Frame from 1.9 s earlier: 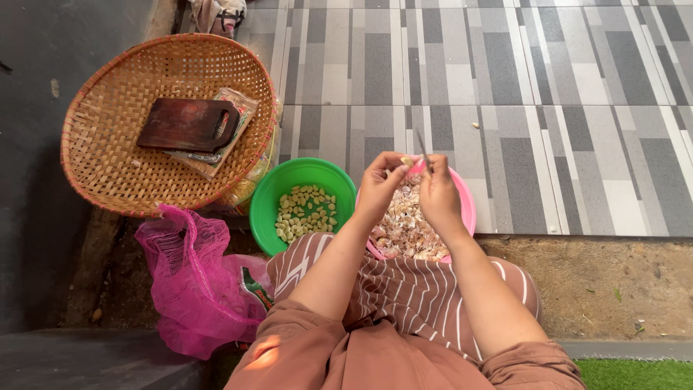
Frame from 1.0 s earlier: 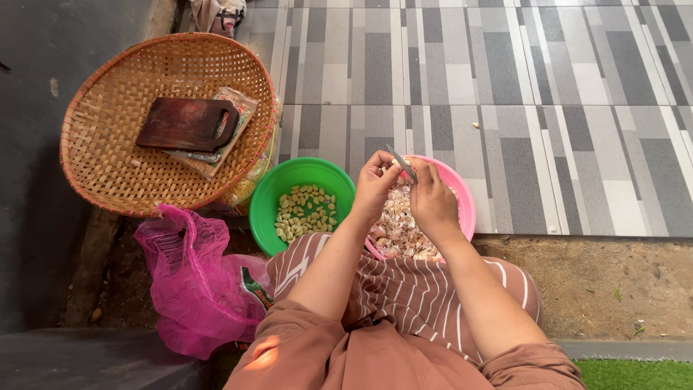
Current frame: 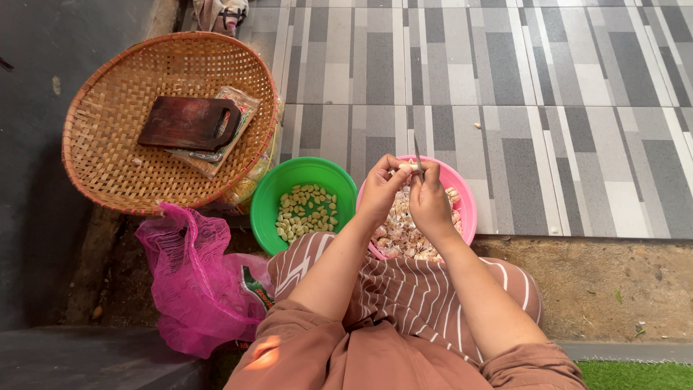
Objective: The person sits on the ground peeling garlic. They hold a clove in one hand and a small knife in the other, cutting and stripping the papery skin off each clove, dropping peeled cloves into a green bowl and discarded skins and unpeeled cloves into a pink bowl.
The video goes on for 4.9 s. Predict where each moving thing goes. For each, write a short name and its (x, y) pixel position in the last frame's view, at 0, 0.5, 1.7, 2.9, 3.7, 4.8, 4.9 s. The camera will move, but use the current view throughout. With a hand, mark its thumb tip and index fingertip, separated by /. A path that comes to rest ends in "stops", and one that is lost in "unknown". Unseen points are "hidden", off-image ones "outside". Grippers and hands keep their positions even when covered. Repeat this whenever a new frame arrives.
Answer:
small kitchen knife: (419, 165) (423, 158) (433, 179) (503, 187) (579, 295) (428, 154) (424, 161)
small garlic clove: (408, 167) (414, 161) (416, 172) (396, 194) (371, 183) (396, 180) (395, 180)
left hand: (408, 168)/(404, 170) (411, 164)/(417, 160) (414, 174)/(416, 171) (396, 194)/(398, 191) (370, 187)/(371, 184) (403, 184)/(399, 179) (400, 183)/(399, 174)
right hand: (414, 176)/(420, 167) (422, 171)/(429, 163) (431, 187)/(434, 166) (499, 186)/(500, 181) (570, 306)/(561, 315) (421, 172)/(427, 148) (420, 175)/(432, 150)

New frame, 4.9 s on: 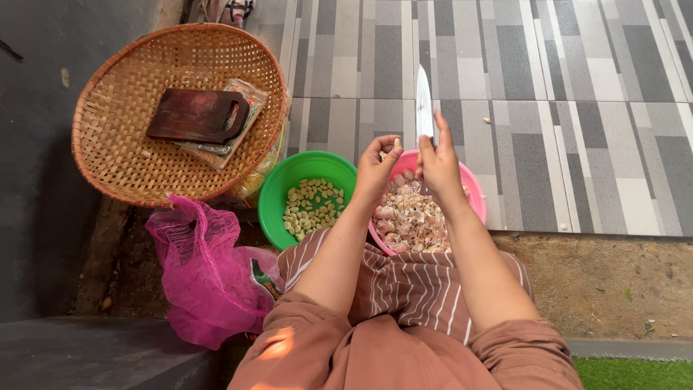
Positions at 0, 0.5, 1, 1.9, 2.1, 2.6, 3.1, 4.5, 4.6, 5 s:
small kitchen knife: (424, 122) (431, 150) (422, 152) (436, 153) (425, 152) (431, 144) (421, 151) (435, 149) (433, 147) (424, 154)
small garlic clove: (396, 144) (408, 152) (413, 157) (407, 148) (413, 152) (408, 148) (412, 153) hidden hidden hidden
plump garlic clove: hidden hidden hidden hidden hidden hidden hidden (390, 141) (398, 144) (412, 160)
left hand: (401, 146)/(400, 138) (411, 155)/(406, 151) (413, 162)/(411, 154) (405, 151)/(410, 143) (415, 156)/(416, 150) (407, 153)/(409, 145) (411, 157)/(413, 151) (392, 149)/(384, 137) (398, 151)/(394, 141) (410, 162)/(412, 158)
right hand: (421, 136)/(433, 112) (424, 163)/(419, 150) (421, 167)/(421, 159) (424, 161)/(431, 161) (422, 162)/(422, 148) (434, 157)/(434, 149) (419, 163)/(419, 153) (426, 161)/(422, 146) (427, 160)/(423, 140) (423, 168)/(418, 151)

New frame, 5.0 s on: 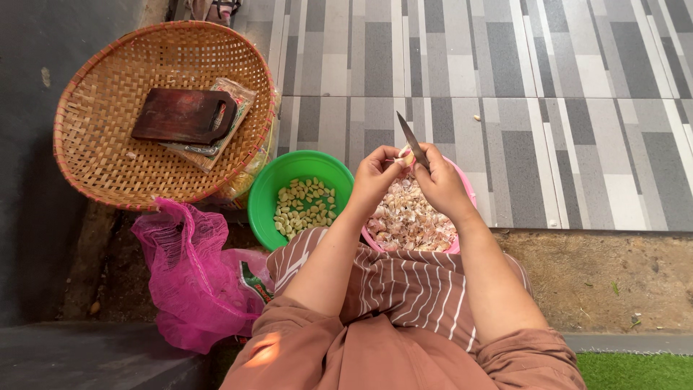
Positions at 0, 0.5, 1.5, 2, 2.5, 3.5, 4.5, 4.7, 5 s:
small kitchen knife: (418, 153) (403, 159) (402, 163) (406, 163) (414, 157) (393, 169) (423, 157) (434, 156) (437, 152)
plump garlic clove: (406, 158) (394, 152) (393, 160) (396, 160) (399, 160) (398, 169) (411, 171) (413, 172) (401, 156)
left hand: (403, 160)/(406, 156) (396, 154)/(396, 145) (386, 153)/(393, 164) (393, 157)/(403, 163) (401, 157)/(407, 162) (392, 157)/(391, 176) (415, 175)/(421, 165) (415, 175)/(424, 167) (404, 163)/(405, 151)
right hand: (416, 167)/(412, 149) (402, 168)/(411, 153) (398, 168)/(401, 153) (403, 171)/(404, 154) (408, 167)/(410, 157) (400, 179)/(403, 162) (425, 164)/(431, 155) (443, 149)/(444, 147) (432, 158)/(430, 152)

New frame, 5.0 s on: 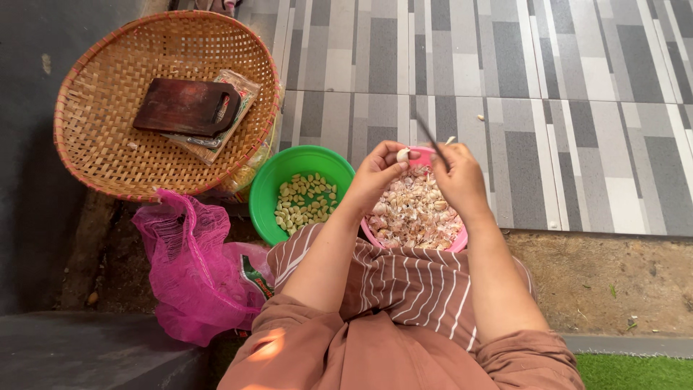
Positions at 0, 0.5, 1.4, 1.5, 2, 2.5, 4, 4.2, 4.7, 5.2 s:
small kitchen knife: (439, 151) (414, 155) (404, 155) (410, 157) (404, 156) (420, 149) (420, 156) (416, 163) (405, 157) (431, 151)
right hand: (434, 157)/(432, 151) (413, 170)/(412, 149) (411, 172)/(414, 159) (413, 170)/(415, 159) (412, 171)/(416, 159) (420, 161)/(425, 151) (414, 166)/(417, 158) (412, 171)/(409, 152) (411, 170)/(418, 159) (432, 159)/(436, 152)

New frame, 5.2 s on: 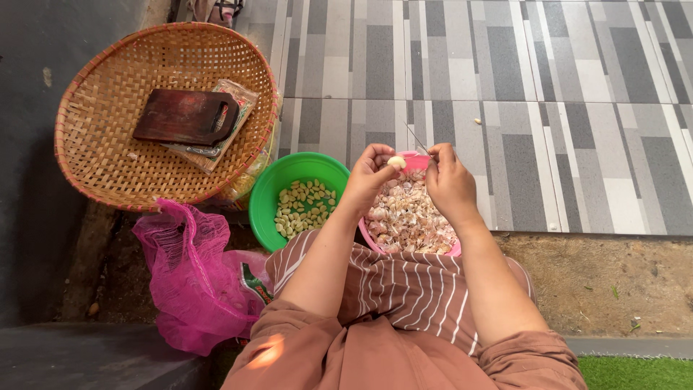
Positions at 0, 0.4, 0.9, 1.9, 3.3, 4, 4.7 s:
small kitchen knife: (428, 153) (410, 164) (406, 157) (444, 150) (441, 164) (459, 197) (386, 241)
left hand: (397, 165)/(393, 151) (398, 163)/(395, 152) (400, 161)/(400, 148) (399, 158)/(398, 147) (383, 262)/(383, 251) (398, 284)/(397, 282) (388, 279)/(380, 272)
right hand: (429, 161)/(433, 154) (411, 173)/(408, 153) (409, 168)/(412, 158) (441, 152)/(440, 152) (428, 156)/(432, 165) (436, 193)/(443, 184) (369, 247)/(373, 228)

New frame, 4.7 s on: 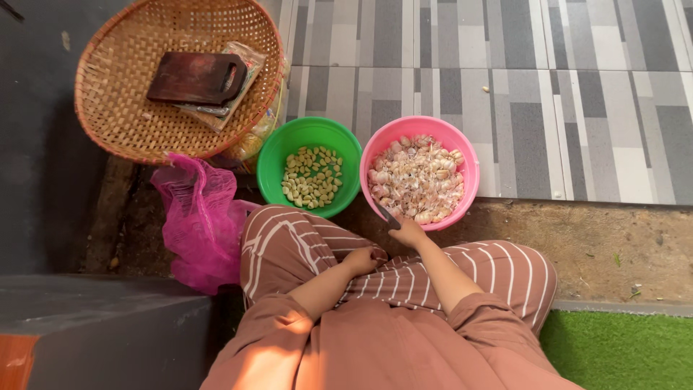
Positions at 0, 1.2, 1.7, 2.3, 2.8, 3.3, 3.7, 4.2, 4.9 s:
small kitchen knife: (392, 221) (434, 200) (430, 191) (409, 191) (416, 189) (430, 195) (422, 201) (443, 193) (411, 192)
pink plastic bowl: (419, 173) (416, 214) (418, 202) stops
unpeeled garlic piece: hidden hidden (397, 198) (403, 188) (406, 187) (402, 195) (395, 201) (390, 192) (398, 190)
left hand: (392, 259)/(385, 252) (394, 240)/(393, 232) (404, 203)/(408, 179) (411, 199)/(403, 183) (412, 195)/(413, 178) (416, 199)/(414, 186) (408, 200)/(406, 193) (396, 189)/(395, 183) (401, 186)/(399, 188)
right hand: (374, 227)/(379, 208) (407, 196)/(413, 186) (410, 193)/(408, 177) (412, 209)/(408, 174) (411, 201)/(414, 174) (417, 197)/(414, 186) (408, 203)/(409, 193) (425, 191)/(420, 175) (411, 202)/(410, 175)

